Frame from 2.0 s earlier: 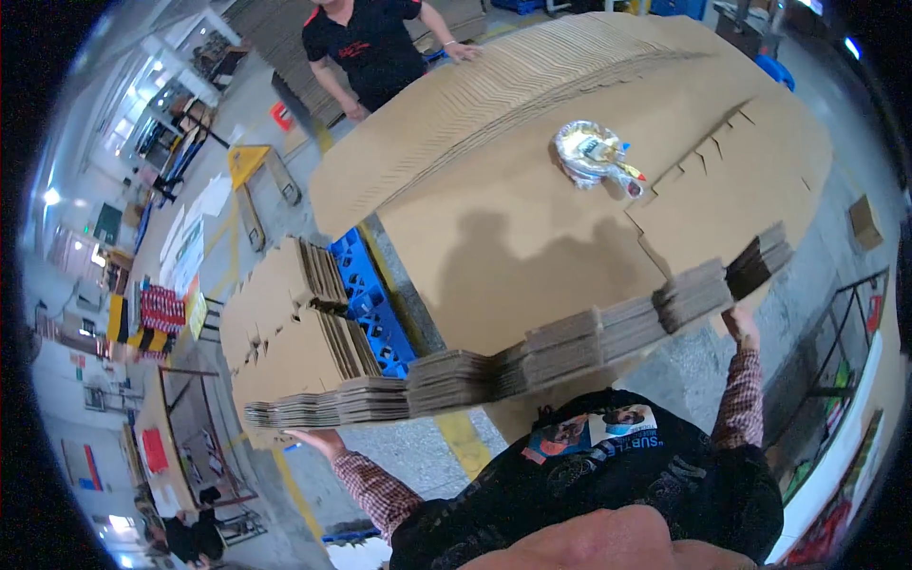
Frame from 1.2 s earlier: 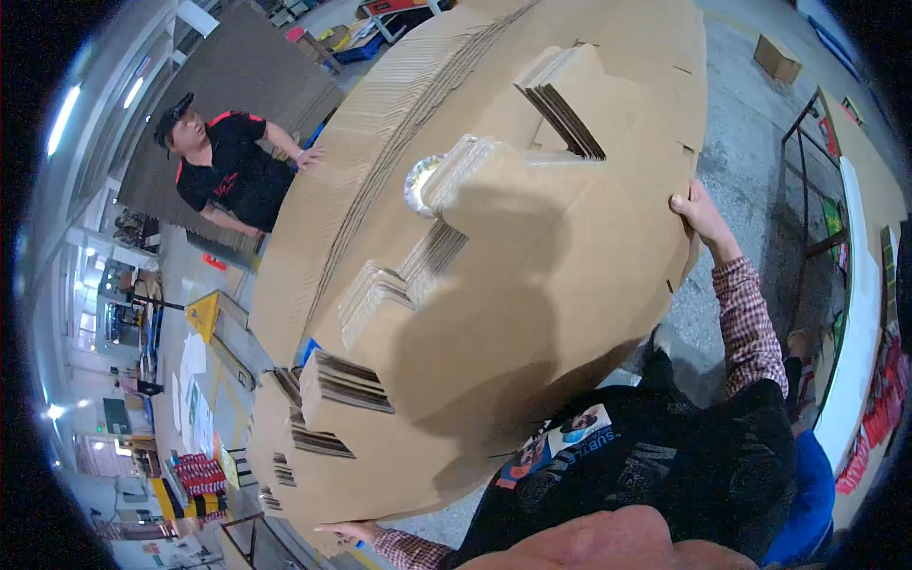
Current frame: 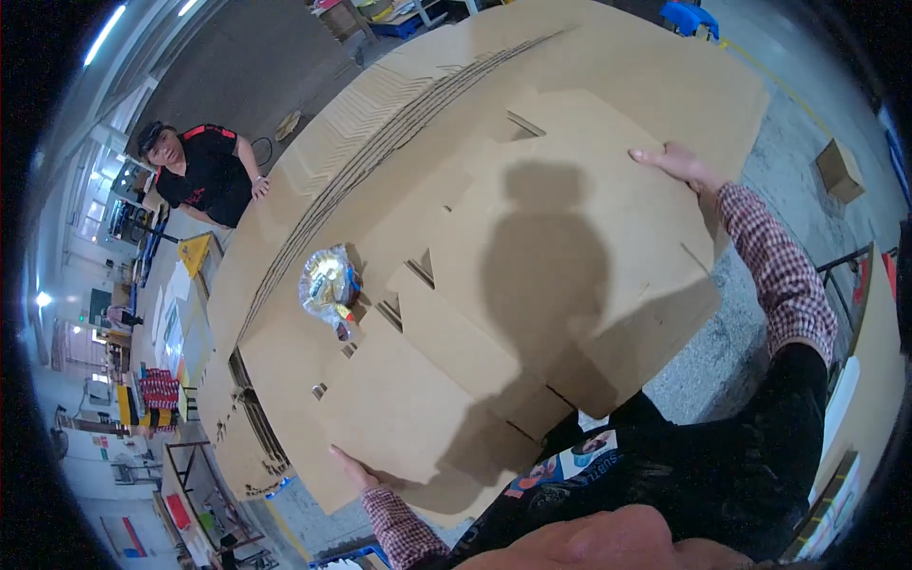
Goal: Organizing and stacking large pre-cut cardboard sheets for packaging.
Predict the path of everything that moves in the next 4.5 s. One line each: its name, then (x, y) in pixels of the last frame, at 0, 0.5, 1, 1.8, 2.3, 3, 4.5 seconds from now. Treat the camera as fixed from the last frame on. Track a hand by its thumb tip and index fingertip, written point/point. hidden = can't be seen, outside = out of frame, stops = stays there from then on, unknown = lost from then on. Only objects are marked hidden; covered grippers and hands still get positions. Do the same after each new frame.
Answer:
stack of pre-cut brown cardboard sheets: (499, 325) (520, 274) (515, 266) (509, 265) (530, 263) (524, 266) (521, 284)
left hand: (333, 449)/(344, 439) (376, 410)/(377, 424) (434, 476)/(421, 493) (423, 476)/(431, 479) (446, 469)/(453, 457) (453, 460)/(466, 456) (484, 433)/(480, 437)
right hand: (638, 156)/(649, 158) (615, 158)/(635, 152) (617, 157)/(633, 167) (616, 158)/(632, 170) (628, 159)/(636, 163) (631, 169)/(634, 173) (631, 167)/(626, 154)

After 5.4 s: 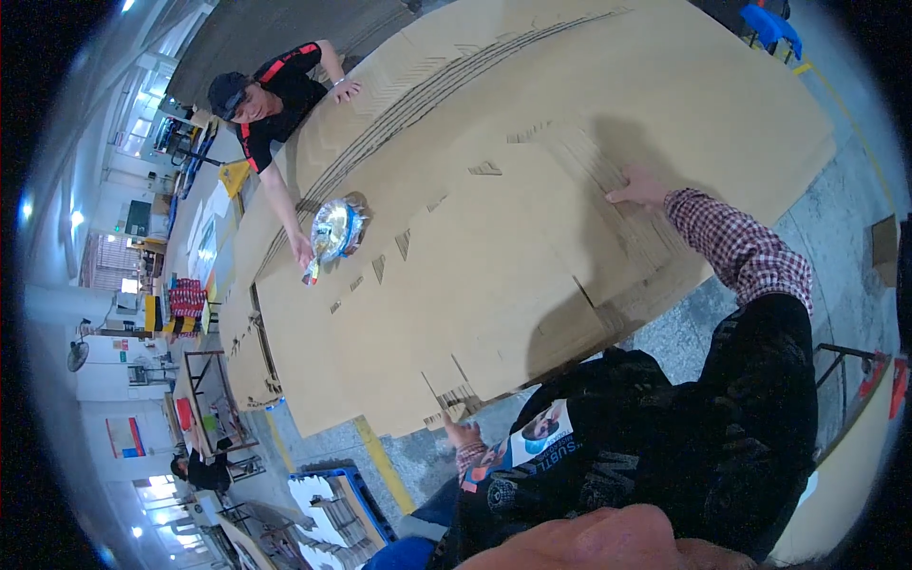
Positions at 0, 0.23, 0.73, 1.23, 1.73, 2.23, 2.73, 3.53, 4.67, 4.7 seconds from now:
left hand: (441, 414)/(453, 420) (452, 410)/(469, 419) (456, 404)/(473, 407) (458, 392)/(474, 390) (461, 393)/(480, 387) (467, 386)/(484, 377) (467, 383)/(484, 372) (478, 382)/(499, 374) (474, 386)/(494, 382) (474, 386)/(494, 382)
right hand: (614, 197)/(625, 186) (605, 203)/(617, 191) (631, 218)/(649, 224) (626, 221)/(642, 224) (631, 220)/(644, 216) (630, 223)/(637, 228) (630, 224)/(639, 228) (622, 235)/(634, 237) (617, 219)/(625, 221) (616, 219)/(624, 220)

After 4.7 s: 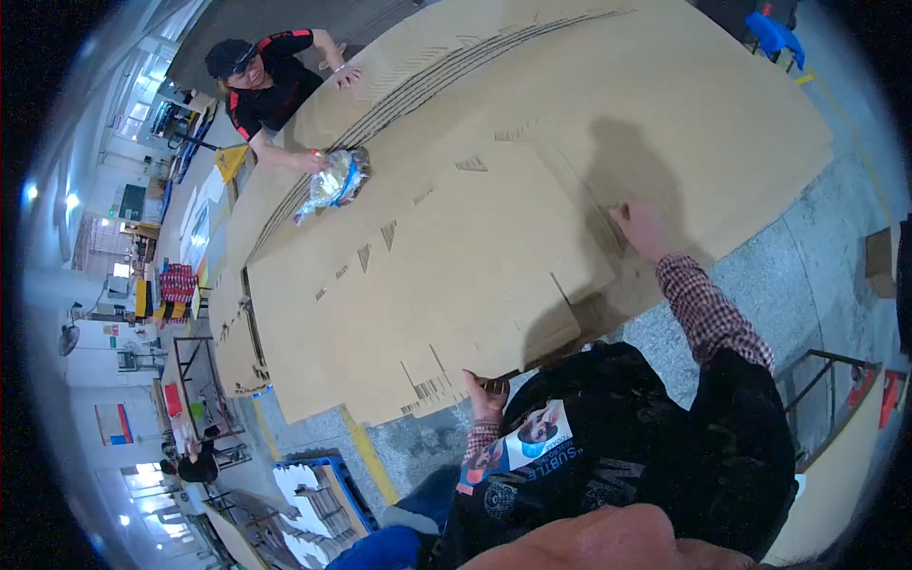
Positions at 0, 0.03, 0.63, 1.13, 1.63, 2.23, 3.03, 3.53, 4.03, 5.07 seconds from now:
stack of pre-cut brown cardboard sheets: (462, 271) (461, 272) (441, 290) (432, 296) (450, 280) stops
left hand: (464, 372)/(485, 370) (464, 373)/(484, 370) (467, 373)/(487, 371) (470, 373)/(485, 375) (462, 377)/(475, 376) (458, 375)/(468, 376) (452, 380)/(461, 380) (451, 379)/(464, 379) (450, 380)/(460, 378) (449, 382)/(457, 384)
right hand: (615, 210)/(622, 213) (614, 209)/(622, 211) (587, 222)/(603, 224) (596, 217)/(611, 212) (603, 238)/(611, 230) (602, 213)/(608, 224) (593, 221)/(601, 222) (599, 209)/(606, 212) (599, 206)/(604, 208) (587, 234)/(597, 230)

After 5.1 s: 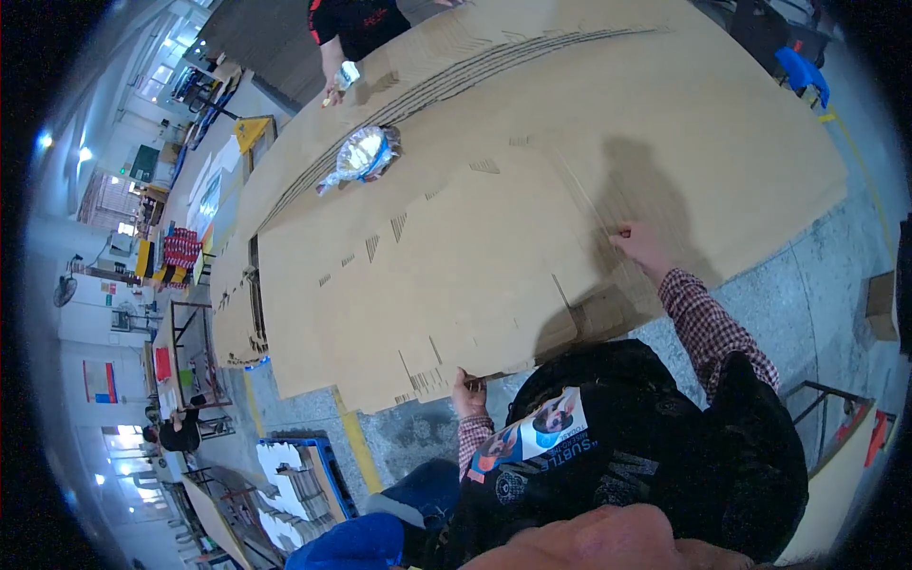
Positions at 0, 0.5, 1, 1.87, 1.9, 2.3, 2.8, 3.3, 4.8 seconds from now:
stack of pre-cut brown cardboard sheets: (470, 265) (469, 269) (469, 268) (461, 277) stops
right hand: (613, 237)/(621, 235) (615, 233)/(623, 236) (613, 247)/(620, 248) (595, 245)/(608, 242) (594, 246)/(609, 241) (587, 249)/(611, 244) (592, 246)/(610, 246) (610, 247)/(615, 253) (597, 254)/(603, 256)

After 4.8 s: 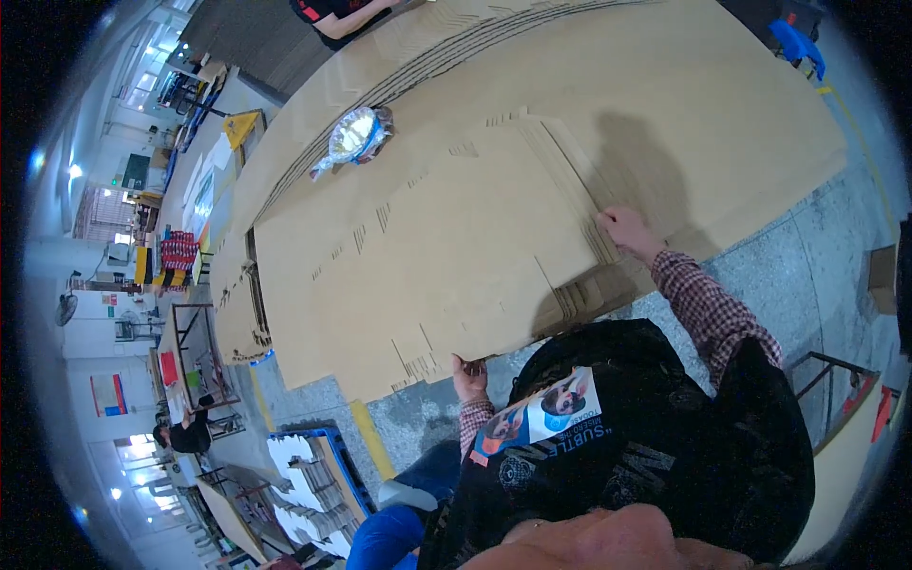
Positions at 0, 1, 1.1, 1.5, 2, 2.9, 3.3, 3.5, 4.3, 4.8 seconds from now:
left hand: (451, 356)/(462, 354) (454, 358)/(460, 359) (453, 357)/(460, 358) (449, 360)/(458, 359) (445, 361)/(452, 360) (448, 363)/(455, 363) (446, 363)/(454, 362) (446, 364)/(453, 362) stops

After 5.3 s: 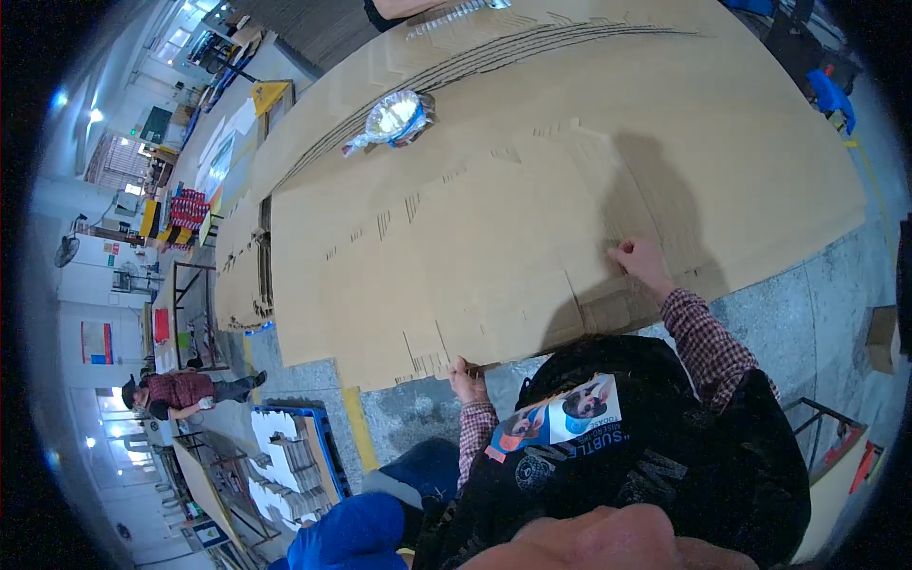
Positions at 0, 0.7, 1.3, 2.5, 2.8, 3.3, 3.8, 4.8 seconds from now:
right hand: (615, 253)/(622, 254) (611, 244)/(618, 247) (612, 256)/(615, 258) (614, 258)/(618, 255) (620, 254)/(623, 251) (616, 250)/(622, 249) (625, 257)/(631, 260) (643, 253)/(649, 253)

